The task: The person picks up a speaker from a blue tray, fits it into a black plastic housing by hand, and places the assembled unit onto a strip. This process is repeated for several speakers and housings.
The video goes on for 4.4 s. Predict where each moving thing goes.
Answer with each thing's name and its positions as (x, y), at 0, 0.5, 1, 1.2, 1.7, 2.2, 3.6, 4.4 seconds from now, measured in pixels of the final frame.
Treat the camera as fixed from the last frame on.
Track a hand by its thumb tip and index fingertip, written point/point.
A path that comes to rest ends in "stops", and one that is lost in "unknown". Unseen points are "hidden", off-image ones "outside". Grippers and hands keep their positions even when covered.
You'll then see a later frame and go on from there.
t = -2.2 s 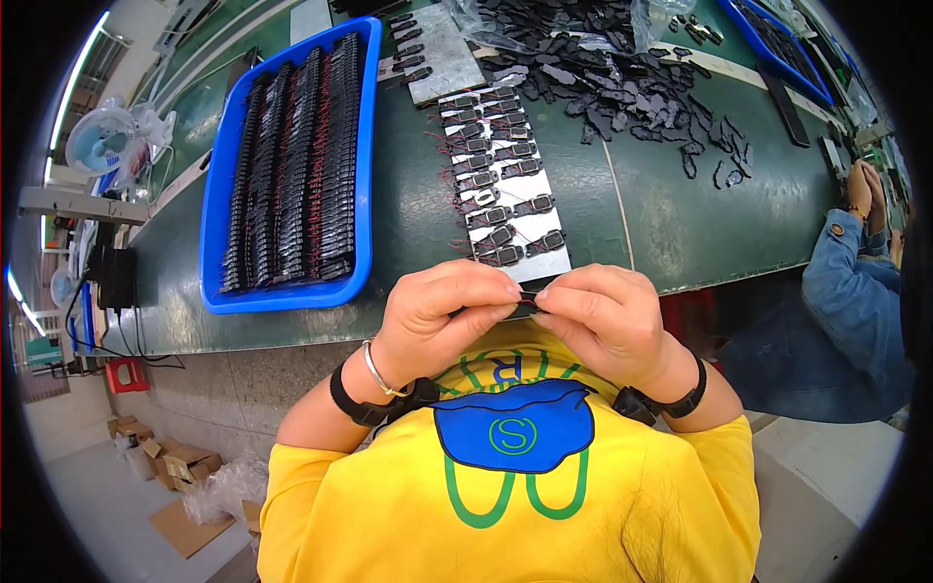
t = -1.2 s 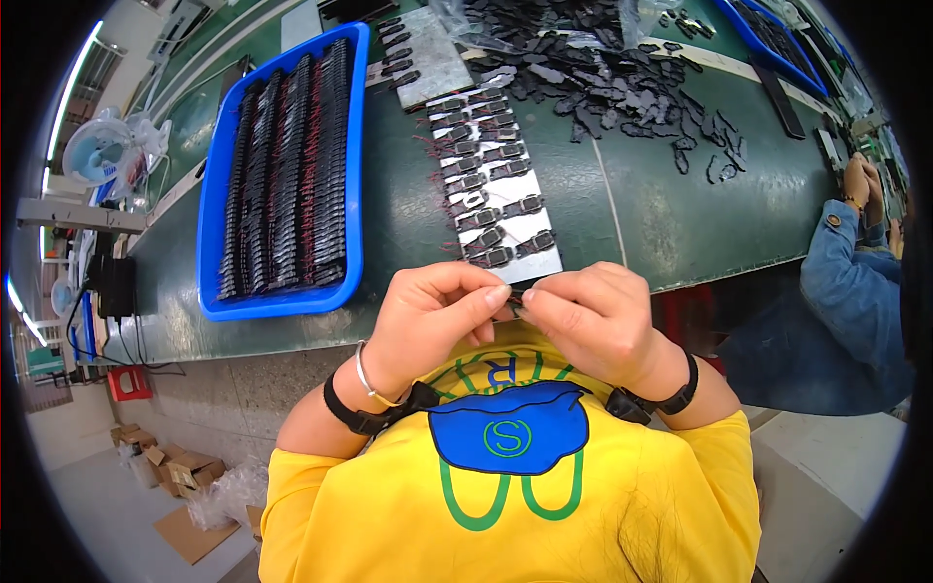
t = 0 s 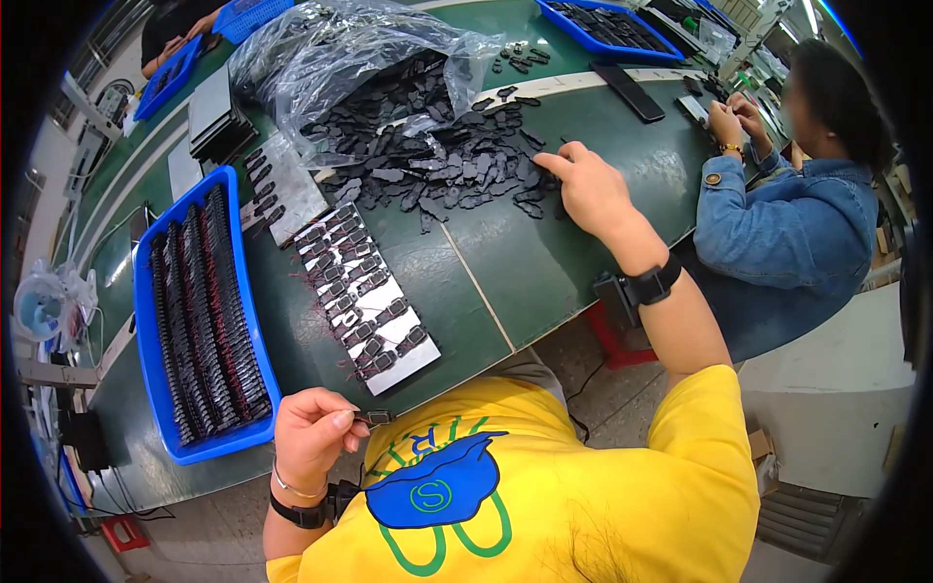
small black wired speaker: (376, 417) (384, 417) (384, 422) (385, 421) (395, 379) (400, 383) (400, 404) (394, 406)
black plastic housing cover: hidden hidden (567, 163) (558, 164) (402, 385) (405, 385) (405, 405) (399, 407)
left hand: (343, 413)/(350, 412) (349, 412)/(355, 412) (349, 418)/(356, 417) (349, 416)/(356, 414) (372, 383)/(383, 384) (376, 382)/(393, 381) (391, 419)/(380, 410) (391, 422)/(376, 398)
right hand: (567, 173)/(545, 158) (554, 171)/(539, 159) (569, 171)/(560, 162) (565, 180)/(559, 164) (424, 389)/(404, 373) unknown

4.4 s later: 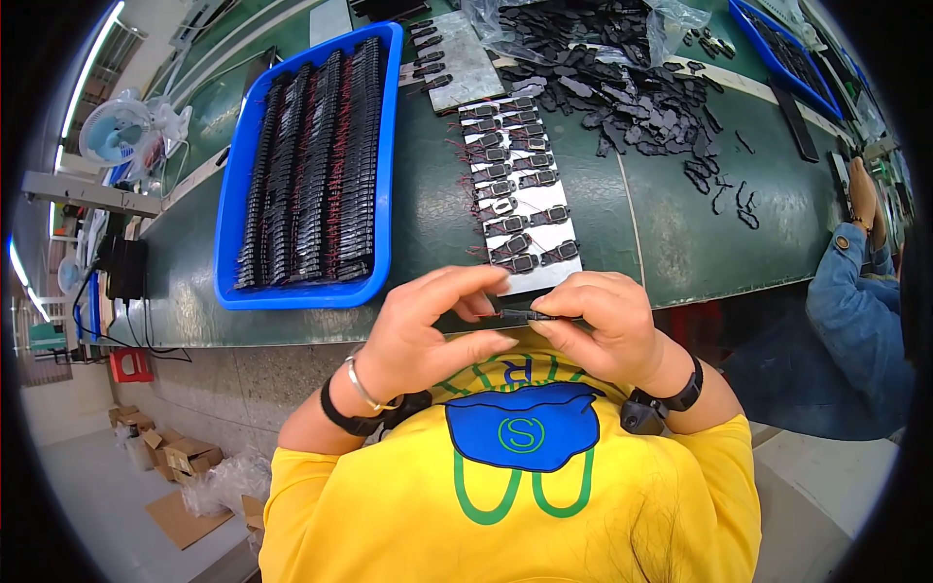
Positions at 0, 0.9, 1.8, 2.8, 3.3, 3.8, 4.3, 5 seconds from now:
small black wired speaker: (519, 315) (366, 273) hidden hidden hidden hidden hidden hidden
small black wired speaker: (560, 254) (560, 254) (561, 252) (550, 301) (546, 296) (553, 295) (553, 294) (518, 318)
black plastic housing cover: (523, 318) (369, 274) hidden hidden hidden hidden hidden hidden
left hand: (507, 331)/(502, 299) (358, 293)/(355, 283) (433, 342)/(433, 326) (528, 308)/(535, 297) (514, 305)/(525, 287) (524, 296)/(533, 288) (523, 285)/(535, 286) (484, 296)/(491, 300)
right hand: (540, 326)/(545, 313) (538, 336)/(537, 318) (575, 266)/(577, 243) (559, 316)/(561, 291) (569, 314)/(564, 297) (572, 315)/(564, 299) (572, 312)/(562, 297) (629, 297)/(644, 272)

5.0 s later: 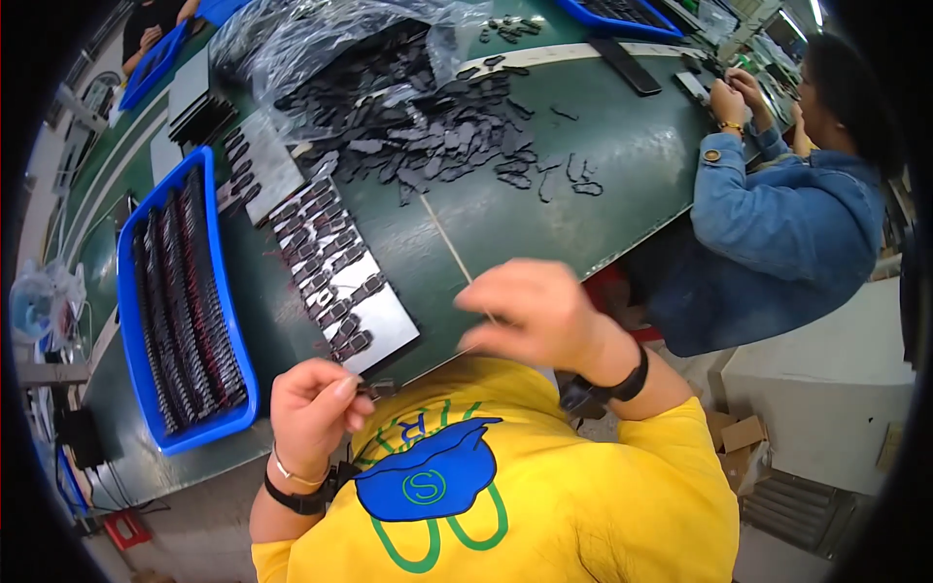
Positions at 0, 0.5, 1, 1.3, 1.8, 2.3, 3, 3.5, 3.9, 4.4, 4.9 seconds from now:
small black wired speaker: (379, 389) (377, 408) (386, 386) (381, 368) (380, 370) (381, 371) (379, 384) (385, 400) (381, 393) (375, 395) (313, 392)
black plastic housing cover: hidden (558, 185) (544, 215) (426, 351) (386, 375) (385, 373) (384, 387) (387, 401) (384, 394) (380, 396) (316, 392)
left hand: (344, 381)/(353, 382) (340, 398)/(346, 399) (348, 378)/(357, 381) (347, 367)/(357, 369) (358, 367)/(369, 367) (357, 372)/(373, 369) (367, 400)/(356, 389) (379, 406)/(365, 397) (374, 406)/(361, 398) (362, 415)/(342, 390) (306, 438)/(298, 428)
right hand: (475, 329)/(475, 302) (556, 190)/(571, 178) (547, 236)/(543, 215) (442, 360)/(424, 335) (409, 376)/(390, 365) (409, 372)/(390, 361) (402, 396)/(387, 364) (400, 401)/(393, 387) (398, 399)/(388, 379) (398, 396)/(392, 385) (394, 418)/(383, 411)

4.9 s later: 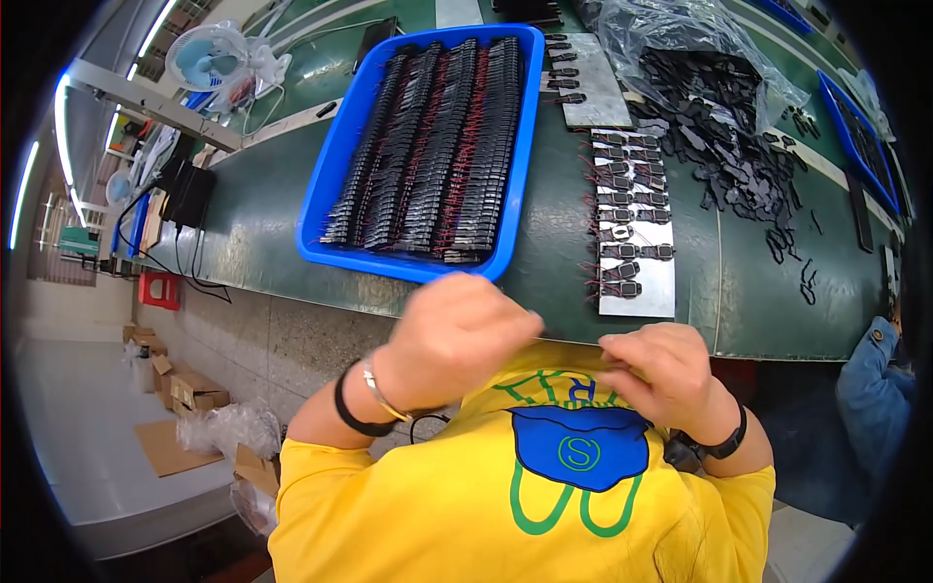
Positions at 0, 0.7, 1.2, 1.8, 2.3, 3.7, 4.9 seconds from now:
small black wired speaker: (549, 300) (471, 254) hidden hidden hidden hidden hidden
small black wired speaker: (622, 289) (622, 289) (619, 286) (610, 320) (625, 328) (630, 318) (618, 328)
black plastic housing cover: (553, 303) (474, 255) hidden hidden hidden hidden hidden
left hand: (515, 337)/(525, 324) (455, 259)/(451, 249) (516, 370)/(513, 353) (585, 325)/(590, 308) (596, 325)/(605, 311) (613, 324)/(621, 308) (588, 308)/(590, 314)
right hand: (606, 370)/(614, 358) (645, 344)/(655, 338) (637, 302)/(645, 285) (621, 339)/(634, 313) (625, 350)/(642, 322) (634, 341)/(645, 327) (720, 319)/(741, 298)

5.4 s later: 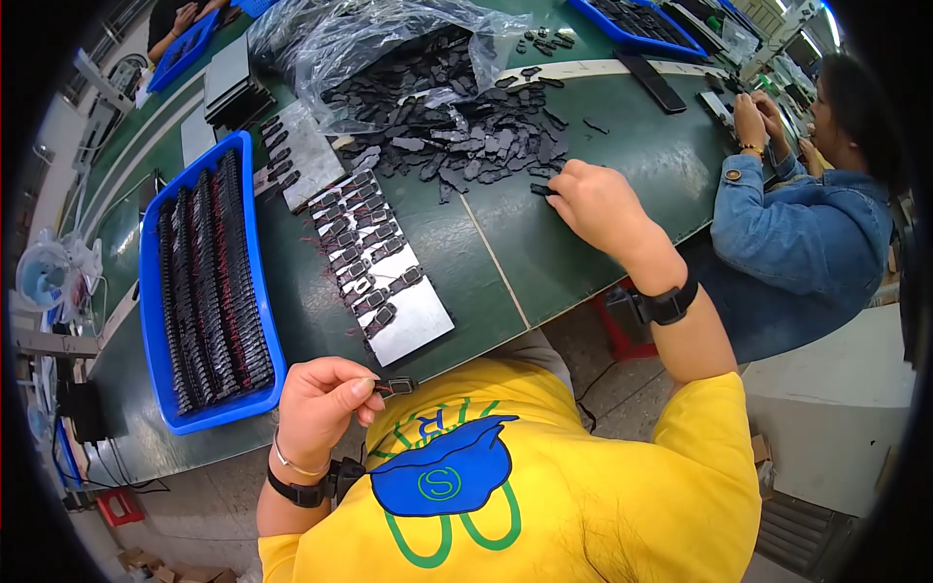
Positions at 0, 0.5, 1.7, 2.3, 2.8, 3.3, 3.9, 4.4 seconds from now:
small black wired speaker: (395, 386) hidden hidden (414, 354) (406, 361) stops
black plastic housing cover: hidden hidden (545, 207) (532, 238) (409, 372) (414, 370) stops
right hand: (556, 200)/(555, 184) (563, 212)/(564, 202) (554, 217)/(552, 202) (540, 252)/(540, 227) (439, 373)/(419, 359) stops

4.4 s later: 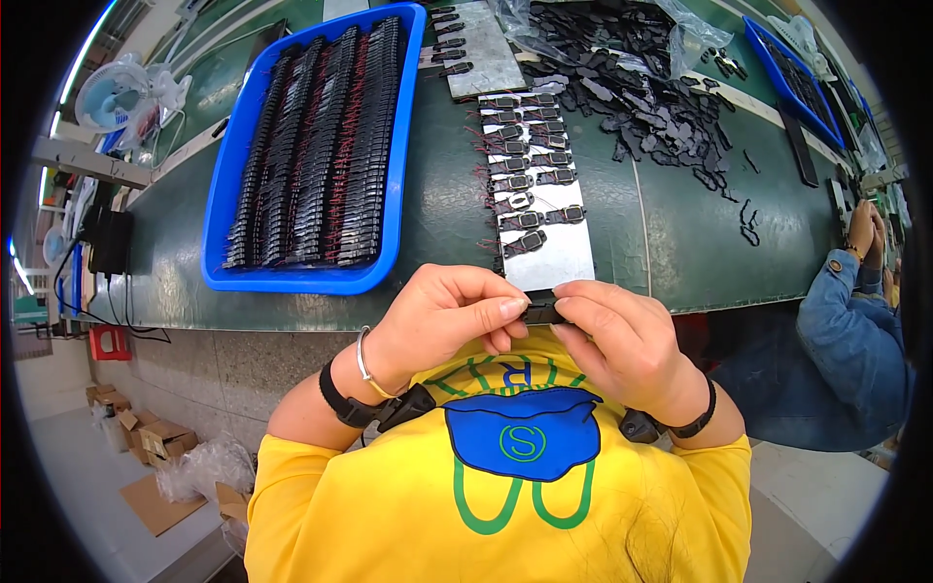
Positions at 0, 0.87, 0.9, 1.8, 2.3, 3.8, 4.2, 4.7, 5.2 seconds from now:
small black wired speaker: (539, 305) (536, 322) (534, 324) (532, 328) (536, 331) (534, 331) (529, 330) (534, 327) (517, 344)
black plastic housing cover: (542, 313) (539, 325) (537, 325) (535, 331) (537, 333) (537, 332) (532, 331) (537, 328) (518, 345)
left hand: (511, 303)/(523, 304) (512, 337)/(522, 320) (515, 341)/(522, 322) (512, 336)/(512, 320) (514, 347)/(519, 331) (516, 349)/(519, 323) (520, 344)/(523, 311) (487, 342)/(489, 322) (478, 350)/(494, 333)

